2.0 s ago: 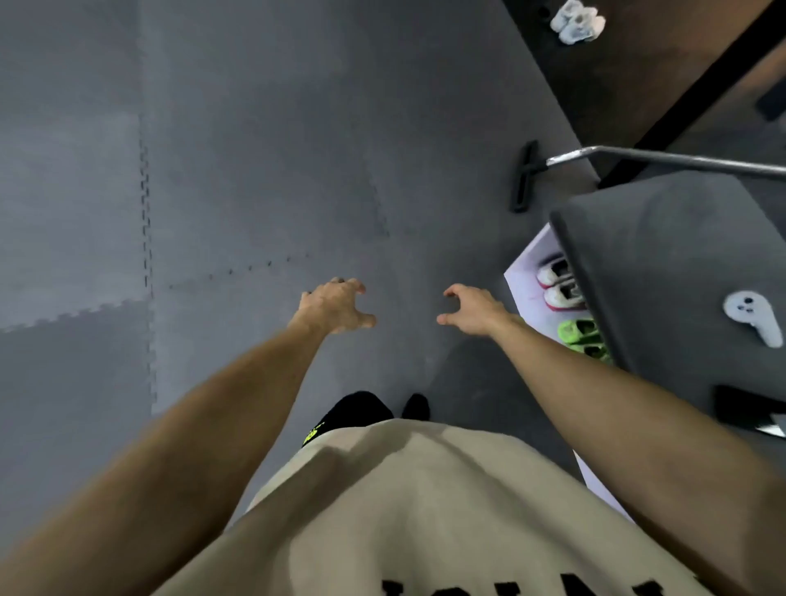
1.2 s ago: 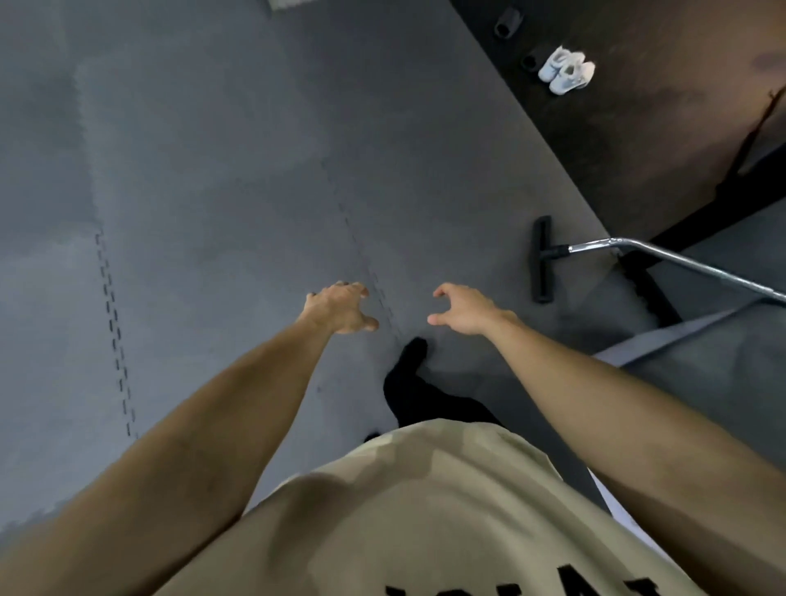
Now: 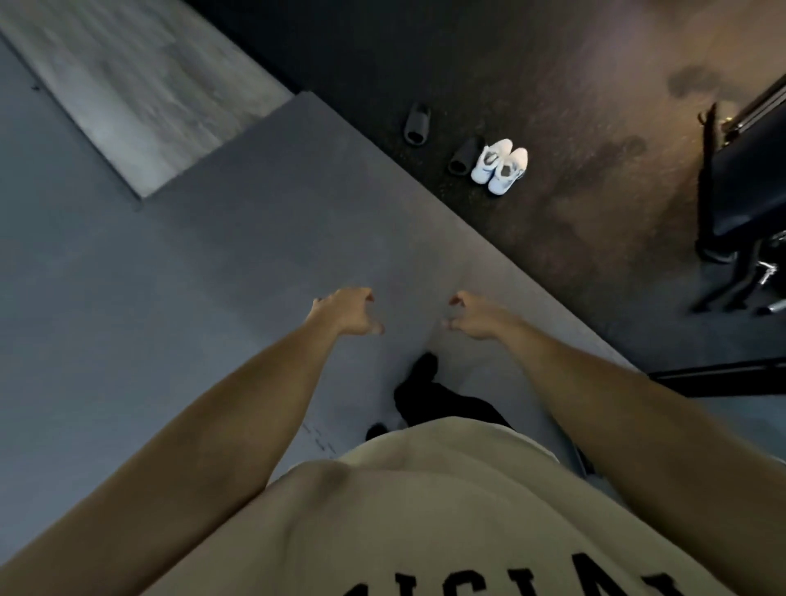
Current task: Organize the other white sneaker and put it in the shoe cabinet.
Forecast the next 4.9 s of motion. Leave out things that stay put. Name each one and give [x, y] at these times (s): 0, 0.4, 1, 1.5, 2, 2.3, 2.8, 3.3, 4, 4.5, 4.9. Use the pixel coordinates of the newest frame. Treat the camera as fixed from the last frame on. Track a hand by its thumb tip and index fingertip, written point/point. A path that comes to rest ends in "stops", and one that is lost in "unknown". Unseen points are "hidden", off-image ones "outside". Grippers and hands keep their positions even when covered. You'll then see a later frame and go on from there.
white sneaker with blue accents: [491, 161] [491, 161] [491, 161] [491, 161] [491, 161] [491, 161] [495, 152] [521, 82] [555, 4] [578, 6] [593, 41]
white sneaker with blue accents: [508, 171] [508, 171] [508, 171] [508, 171] [508, 171] [508, 171] [512, 165] [539, 101] [582, 26] [598, 30] [590, 66]
left hand: [386, 330]/[372, 298] [400, 204]/[386, 190] [453, 82]/[445, 79] [507, 54]/[501, 57] [499, 130]/[494, 128] [486, 169]/[489, 163] [485, 166]/[488, 163] [506, 96]/[509, 94] [537, 20]/[541, 18] [551, 23]/[555, 19] [547, 47]/[556, 48]
right hand: [440, 325]/[453, 305] [458, 204]/[468, 199] [501, 91]/[507, 98] [545, 65]/[552, 76] [519, 133]/[524, 139] [495, 170]/[504, 170] [501, 170]/[504, 170] [526, 101]/[527, 102] [564, 21]/[568, 25] [573, 23]/[578, 28] [555, 59]/[558, 58]

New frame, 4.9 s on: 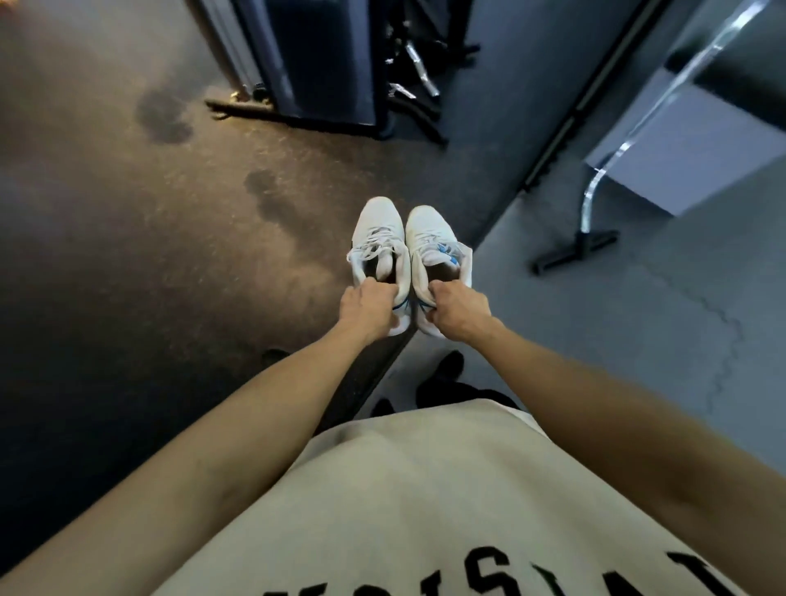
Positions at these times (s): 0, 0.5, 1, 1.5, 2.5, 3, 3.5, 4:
white sneaker with blue accents: [381, 258] [655, 300] outside outside outside outside outside outside
white sneaker with blue accents: [436, 264] [711, 348] outside outside outside outside outside outside
left hand: [404, 319]/[397, 306] [637, 362]/[637, 349] outside outside outside outside outside outside
right hand: [438, 311]/[443, 307] [676, 382]/[684, 384] outside outside outside outside outside outside

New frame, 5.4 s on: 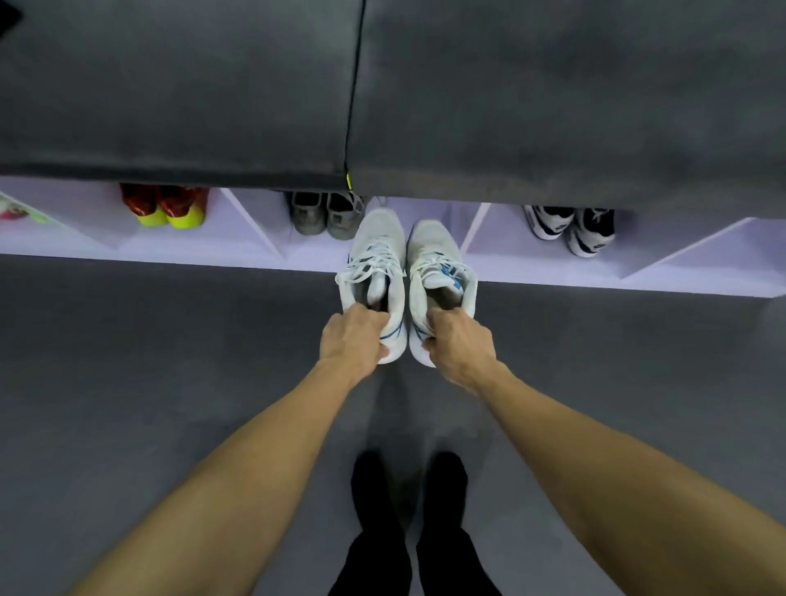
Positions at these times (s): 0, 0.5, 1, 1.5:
white sneaker with blue accents: [376, 280] [382, 251] [386, 216] [393, 198]
white sneaker with blue accents: [438, 285] [424, 257] [421, 217] [426, 201]
left hand: [386, 345]/[378, 332] [379, 291]/[381, 279] [384, 246]/[390, 232] [395, 230]/[399, 200]
right hand: [427, 334]/[434, 331] [416, 286]/[418, 278] [413, 245]/[414, 231] [415, 226]/[421, 207]

